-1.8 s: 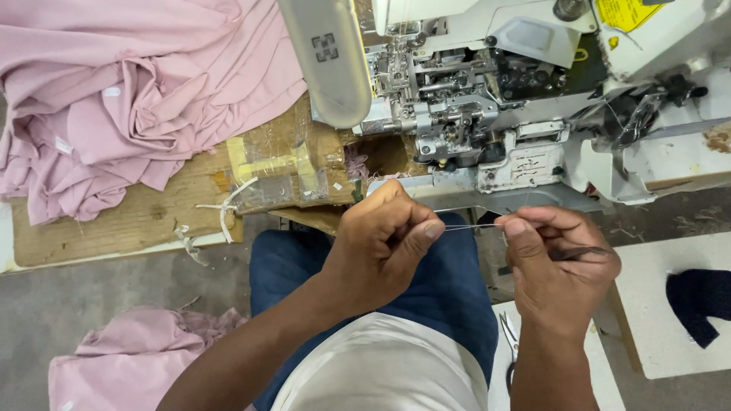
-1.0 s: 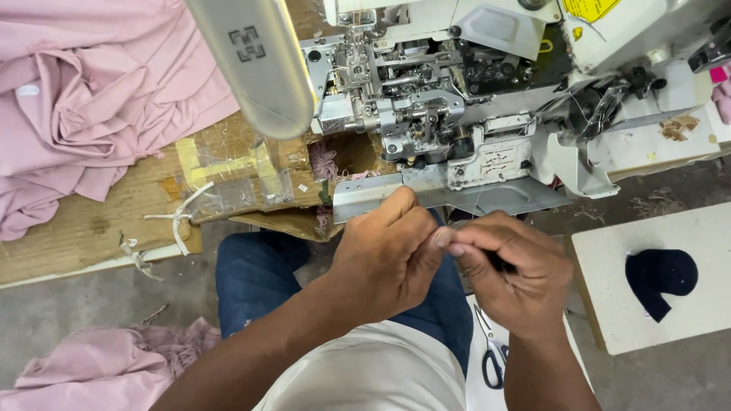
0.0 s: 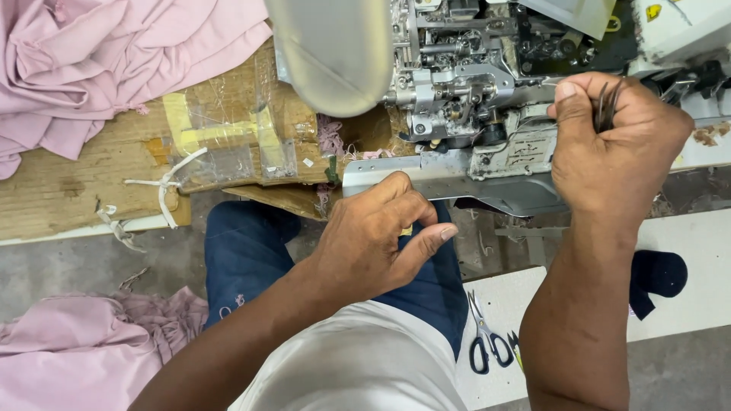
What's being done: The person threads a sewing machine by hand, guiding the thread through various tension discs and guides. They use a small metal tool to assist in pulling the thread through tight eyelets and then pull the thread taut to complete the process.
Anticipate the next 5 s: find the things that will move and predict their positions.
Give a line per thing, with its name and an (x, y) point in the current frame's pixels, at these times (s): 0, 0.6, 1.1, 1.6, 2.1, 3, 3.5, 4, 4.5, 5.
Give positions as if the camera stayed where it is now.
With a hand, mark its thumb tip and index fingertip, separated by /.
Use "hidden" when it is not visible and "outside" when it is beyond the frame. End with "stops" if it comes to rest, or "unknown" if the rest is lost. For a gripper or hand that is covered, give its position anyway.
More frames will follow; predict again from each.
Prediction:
metal tweezers: (604, 111) (604, 108) (584, 113) (613, 140) (579, 151) (557, 120) (566, 119) (559, 118) (552, 118) (544, 115)
thin pale sewing thread: (541, 97) (544, 90) (525, 93) (539, 95) (539, 95) (533, 85) (542, 86) (536, 87) (530, 88) (528, 85)
left hand: (448, 229)/(425, 229) (448, 225)/(423, 223) (459, 215)/(432, 209) (445, 217)/(422, 210) (413, 235)/(395, 226) (390, 240)/(374, 237) (379, 244)/(366, 241) (369, 256)/(357, 252) stops
right hand: (568, 81)/(557, 91) (566, 78)/(558, 87) (547, 83)/(536, 89) (581, 125)/(598, 87) (554, 139)/(580, 111) (551, 120)/(566, 108) (566, 121)/(573, 113) unknown

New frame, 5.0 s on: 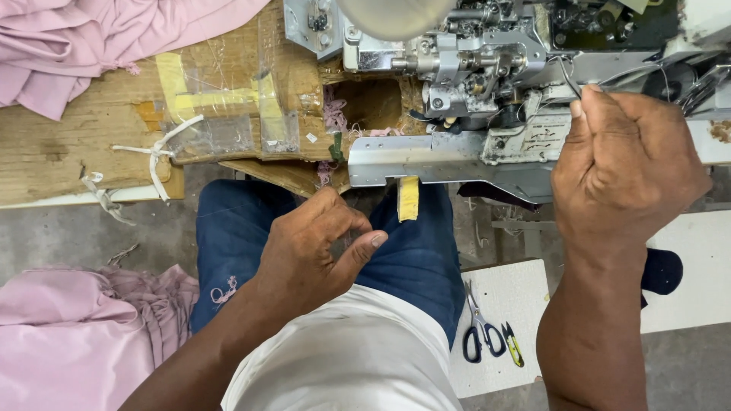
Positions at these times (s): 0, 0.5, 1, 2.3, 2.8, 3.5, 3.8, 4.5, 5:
metal tweezers: (578, 92) (576, 102) (573, 98) (562, 102) (563, 97) (539, 187) (543, 221) (554, 207) (416, 335)
thin pale sewing thread: (564, 57) (564, 61) (564, 57) (558, 64) (557, 66) (533, 116) (519, 185) (465, 272) (480, 201)
left hand: (380, 235)/(366, 231) (379, 237)/(366, 232) (377, 239)/(365, 234) (378, 243)/(364, 239) (385, 244)/(372, 239) (503, 166)/(518, 116) (542, 151)/(563, 128) (391, 351)/(429, 336) (443, 241)/(459, 246)
right hand: (578, 97)/(589, 86) (580, 106)/(587, 96) (576, 99)/(585, 92) (559, 101)/(573, 93) (565, 99)/(573, 88) (544, 190)/(549, 182) (548, 218)/(549, 206) (514, 196)/(503, 187) (411, 306)/(393, 298)

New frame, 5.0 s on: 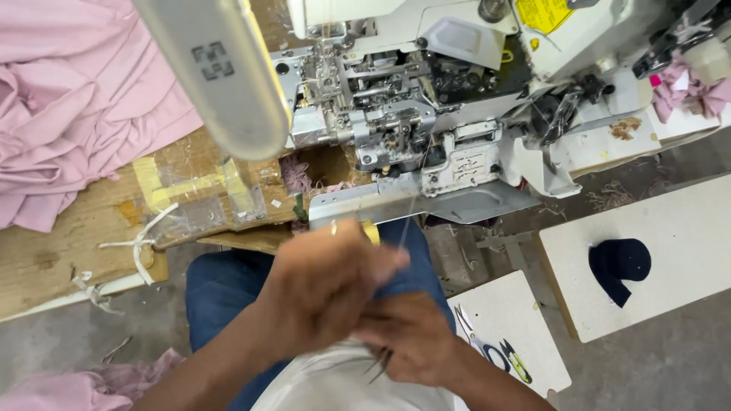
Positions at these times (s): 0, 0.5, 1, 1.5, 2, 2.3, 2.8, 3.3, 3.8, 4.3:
metal tweezers: (382, 358) (455, 233) (438, 265) (629, 264) (518, 270) (466, 230) (466, 211) (465, 260) (432, 223) (410, 222)
thin pale sewing thread: (405, 231) (411, 256) (405, 221) (527, 223) (413, 236) (393, 243) (381, 238) (351, 217) (339, 191) (361, 199)
left hand: (379, 269)/(394, 271) (379, 301)/(388, 309) (380, 286)/(354, 312) (244, 266)/(207, 223) (422, 291)/(431, 274) (370, 275)/(366, 259) (345, 262)/(354, 263) (323, 229)/(337, 247) (323, 203)/(333, 229) (333, 197)/(358, 204)
right hand: (373, 333)/(356, 329) (433, 222)/(418, 206) (405, 249)/(390, 250) (561, 239)/(553, 230) (463, 266)/(450, 262) (420, 222)/(416, 219) (412, 216)/(413, 207) (407, 238)/(429, 200) (430, 230)/(428, 195) (418, 238)/(422, 212)

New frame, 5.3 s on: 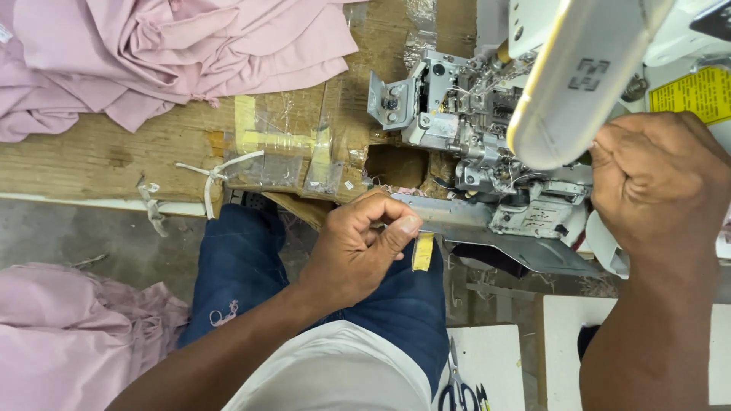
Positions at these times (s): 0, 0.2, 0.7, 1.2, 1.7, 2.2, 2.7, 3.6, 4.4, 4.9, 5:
metal tweezers: hidden hidden (535, 120) (536, 120) (540, 123) (544, 131) (625, 194) (590, 206) (563, 206) (557, 199) (562, 197)
thin pale sewing thread: (520, 180) (519, 177) (520, 164) (522, 161) (523, 161) (518, 159) hidden hidden hidden hidden hidden
left hand: (414, 224)/(415, 231) (396, 222)/(399, 229) (389, 223)/(388, 232) (382, 224)/(382, 237) (376, 226)/(379, 237) (418, 199)/(423, 180) (524, 131)/(518, 140) (524, 69)/(509, 116) (488, 100)/(506, 129) (529, 109)/(510, 128) (530, 113)/(507, 129)
right hand: (597, 126)/(599, 140) (618, 125)/(622, 161) (603, 107)/(641, 185) (577, 115)/(615, 171) (578, 109)/(605, 169) (571, 135)/(600, 185) (583, 158)/(595, 150) (583, 203)/(595, 191) (564, 208)/(569, 197) (561, 200)/(562, 194) (563, 198)/(564, 192)

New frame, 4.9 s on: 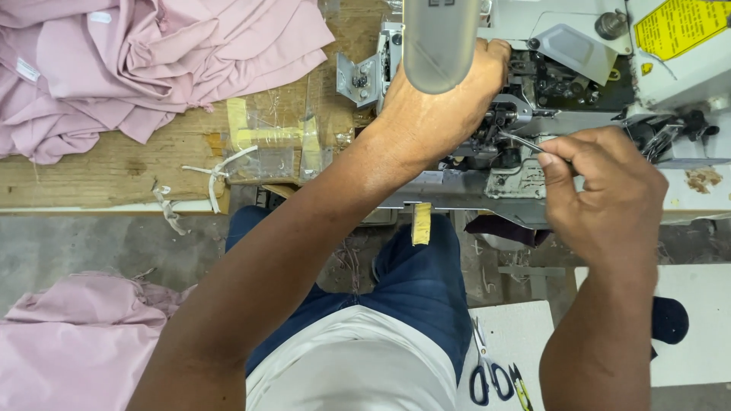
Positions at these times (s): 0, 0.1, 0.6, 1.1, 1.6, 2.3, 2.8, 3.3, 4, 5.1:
metal tweezers: (539, 148) (544, 146) (574, 138) (575, 73) (545, 100) (513, 202) (323, 304) (472, 226) (442, 237) (520, 331)
thin pale sewing thread: hidden hidden hidden (511, 56) (495, 102) (437, 236) (407, 168) (402, 233) (423, 191) (414, 193)
left hand: (489, 58)/(468, 79) (487, 61)/(462, 79) (491, 61)/(459, 85) (490, 77)/(479, 72) (477, 99)/(486, 82) (353, 382)/(367, 385) (366, 198)/(393, 191) (328, 275)/(364, 275) (365, 243)/(371, 237) (404, 240)/(415, 233)
right hand: (543, 149)/(545, 143) (544, 146)/(546, 140) (567, 128)/(567, 132) (572, 70)/(573, 59) (549, 98)/(546, 88) (465, 182)/(461, 158) (322, 267)/(302, 263) (443, 202)/(425, 180) (408, 218)/(394, 215) (431, 282)/(422, 273)

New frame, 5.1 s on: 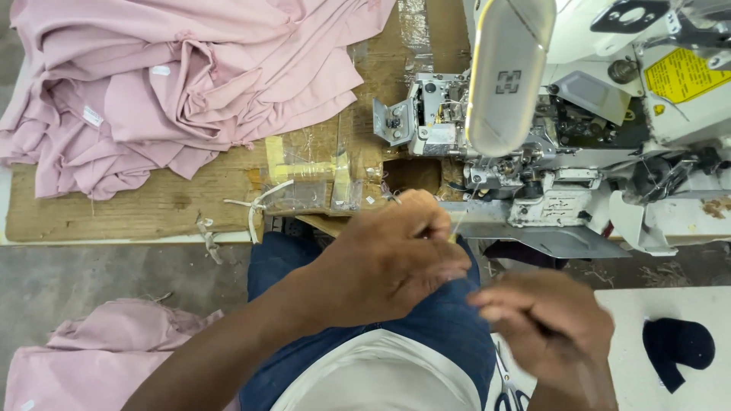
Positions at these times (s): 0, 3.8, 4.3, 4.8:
metal tweezers: (571, 356) hidden (552, 242) (489, 210)
thin pale sewing thread: (459, 226) hidden (463, 187) (455, 187)
left hand: (454, 270)/(463, 263) (504, 173)/(494, 198) (446, 181)/(448, 216) (439, 183)/(444, 211)

